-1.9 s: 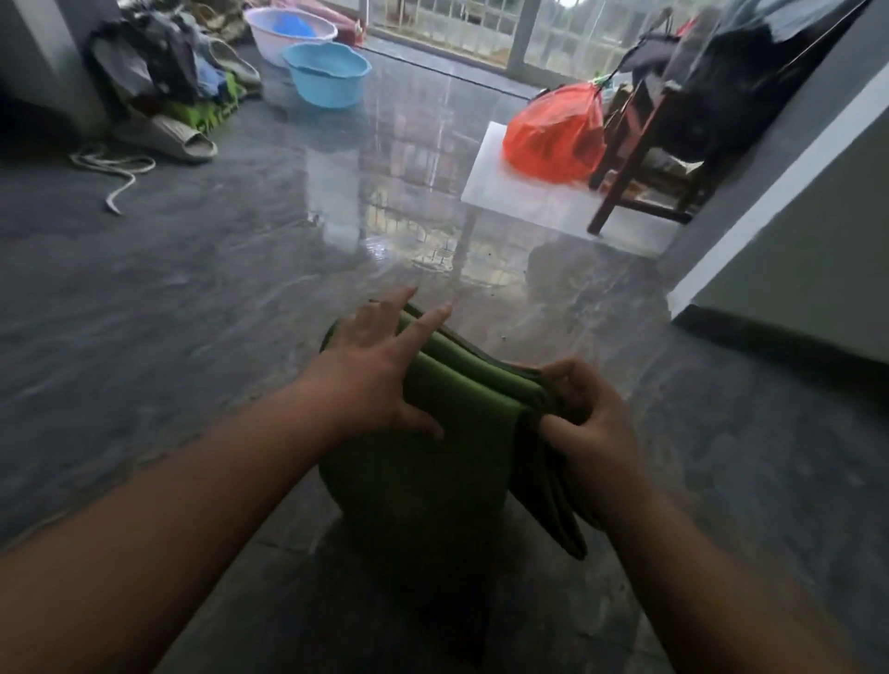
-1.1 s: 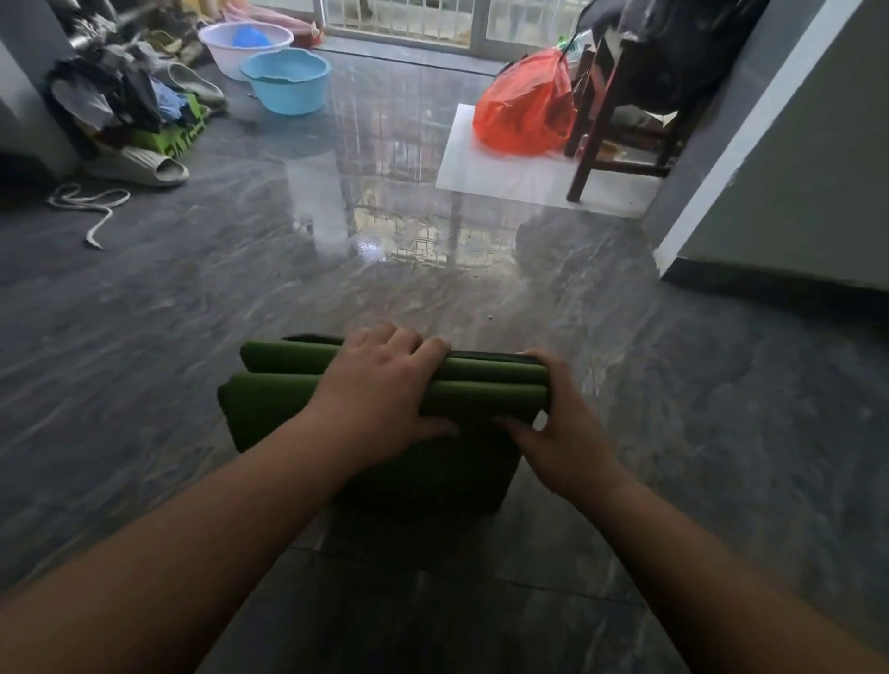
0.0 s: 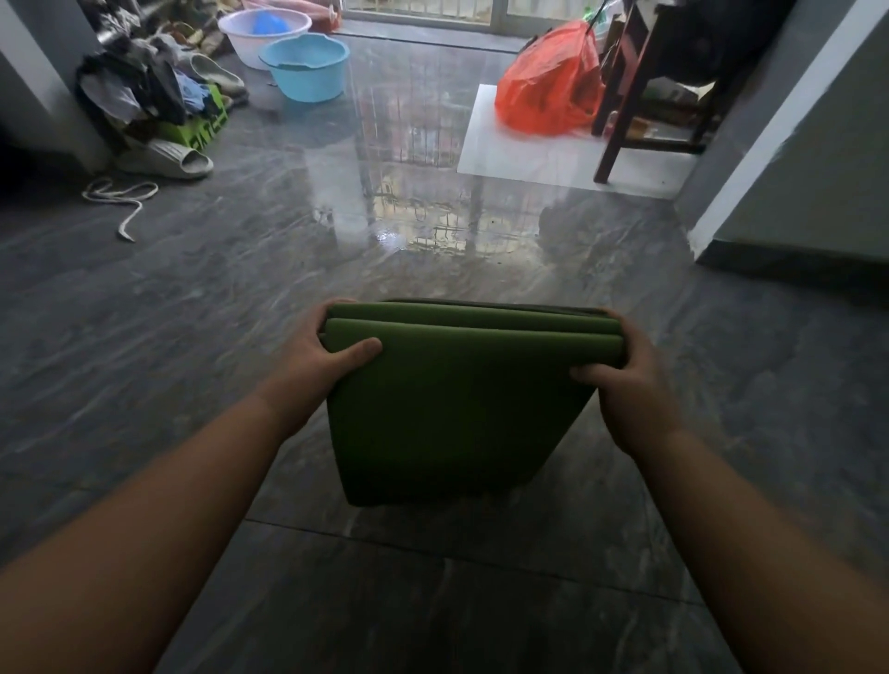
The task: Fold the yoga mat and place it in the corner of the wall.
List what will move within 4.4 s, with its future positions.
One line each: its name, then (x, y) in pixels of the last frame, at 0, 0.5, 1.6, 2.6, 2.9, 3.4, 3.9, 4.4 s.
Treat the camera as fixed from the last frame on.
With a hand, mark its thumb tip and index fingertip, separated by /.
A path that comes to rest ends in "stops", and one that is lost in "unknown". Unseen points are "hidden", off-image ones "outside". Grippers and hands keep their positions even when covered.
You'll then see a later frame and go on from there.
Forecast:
green yoga mat: (465, 396) (472, 428) (435, 438) (473, 477) (473, 537) (476, 550) stops
left hand: (383, 345)/(363, 304) (391, 362)/(352, 295) (321, 436)/(351, 375) (361, 575)/(386, 535) outside/(380, 651) (443, 540)/(453, 489) (467, 543)/(456, 484) (461, 491)/(445, 429)
right hand: (577, 375)/(579, 316) (604, 393)/(608, 326) (566, 408)/(559, 308) (570, 599)/(554, 569) outside/(562, 668) (519, 538)/(514, 484) (511, 542)/(518, 485) (505, 520)/(518, 439)

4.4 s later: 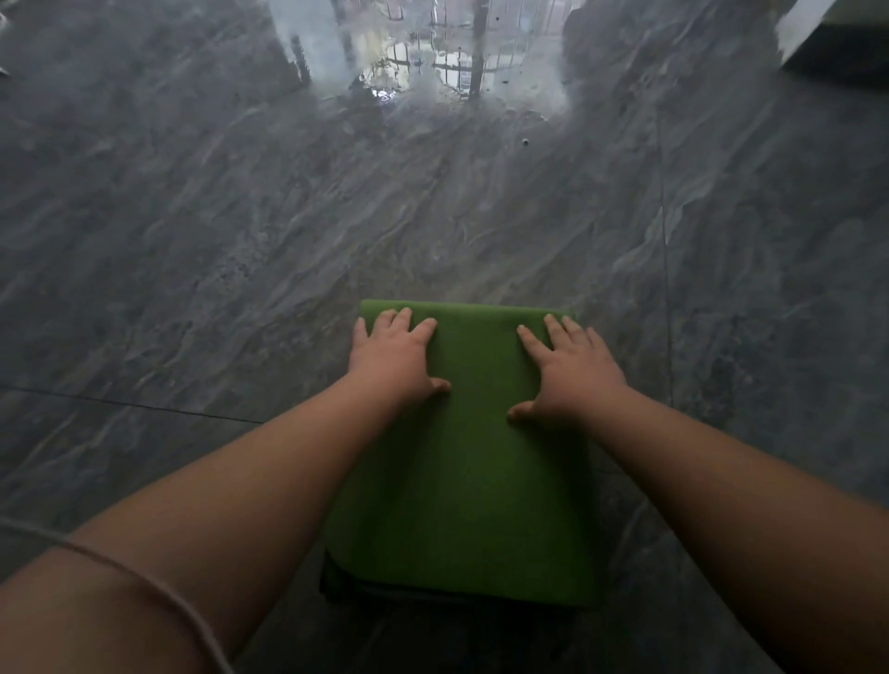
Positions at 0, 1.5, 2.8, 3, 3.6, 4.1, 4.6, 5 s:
green yoga mat: (469, 452) (470, 452) (482, 470) (599, 496) hidden hidden hidden hidden
left hand: (452, 380)/(432, 308) (377, 476)/(374, 446) (362, 512)/(327, 444) (203, 608)/(171, 402) unknown
right hand: (505, 410)/(524, 316) (529, 472)/(539, 450) (574, 522)/(635, 448) outside unknown

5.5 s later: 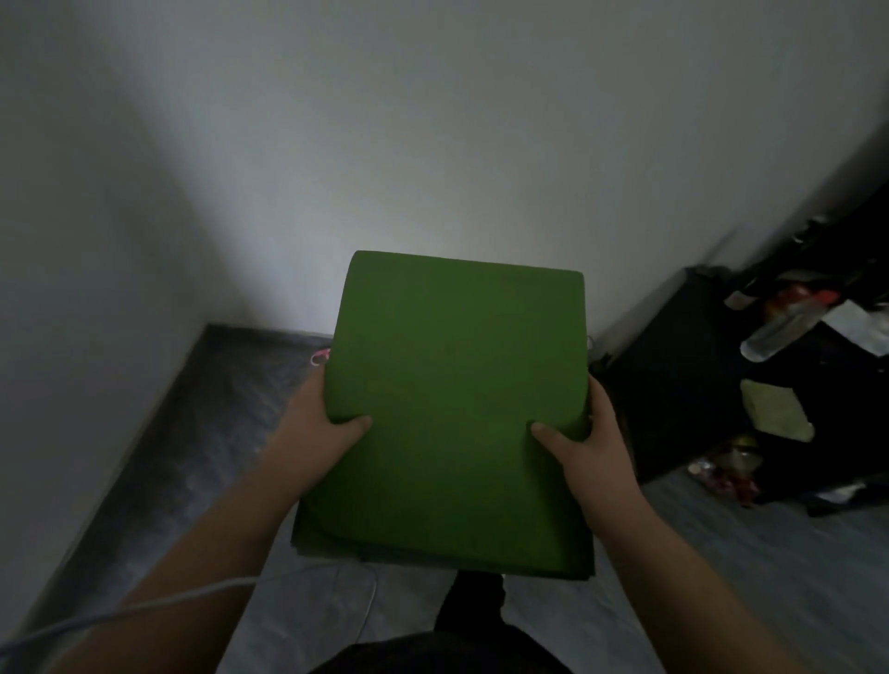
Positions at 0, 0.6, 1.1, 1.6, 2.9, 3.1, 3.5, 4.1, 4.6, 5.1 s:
green yoga mat: (454, 410) (496, 303) (468, 309) (459, 381) (448, 373) stops
left hand: (367, 422)/(350, 365) (445, 303)/(421, 268) (428, 313)/(410, 292) (431, 387)/(418, 366) (430, 395)/(442, 362) (431, 392)/(442, 362) (435, 390)/(444, 376) (438, 424)/(445, 392) (441, 396)/(442, 388) (425, 269)/(423, 260)
right hand: (535, 424)/(576, 370) (554, 305)/(580, 274) (505, 313)/(530, 298) (483, 386)/(501, 372) (474, 397)/(467, 367) (474, 398)/(466, 368) (476, 400)/(470, 384) (471, 429)/(470, 396) (475, 400)/(472, 388) (465, 276)/(465, 257)

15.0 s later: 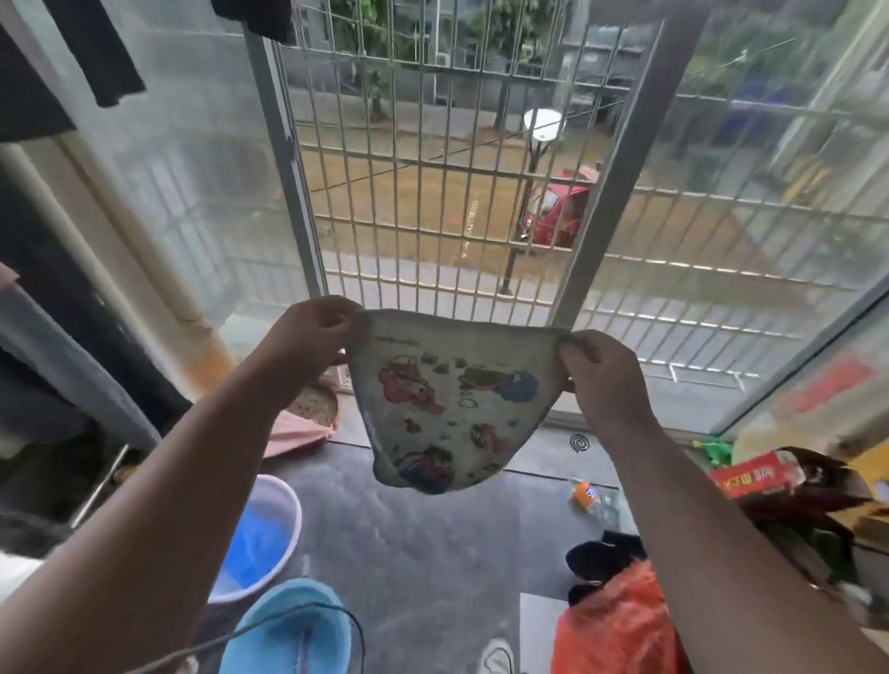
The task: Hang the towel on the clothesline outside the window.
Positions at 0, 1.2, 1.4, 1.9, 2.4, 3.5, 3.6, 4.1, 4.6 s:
cartoon-print towel: (451, 396) (437, 125) (428, 99) (460, 27) (481, 18) (469, 79) stops
left hand: (369, 313)/(370, 321) (391, 89)/(398, 90) (387, 64)/(393, 68) outside outside (449, 63)/(457, 55) (449, 64)/(453, 62) (449, 63)/(454, 66) (413, 73)/(413, 50)
right hand: (564, 341)/(549, 345) (490, 96)/(486, 107) (483, 72)/(479, 82) outside/(507, 13) outside (500, 71)/(497, 70) (500, 72)/(496, 73) (501, 70)/(496, 75) (454, 61)/(449, 51)

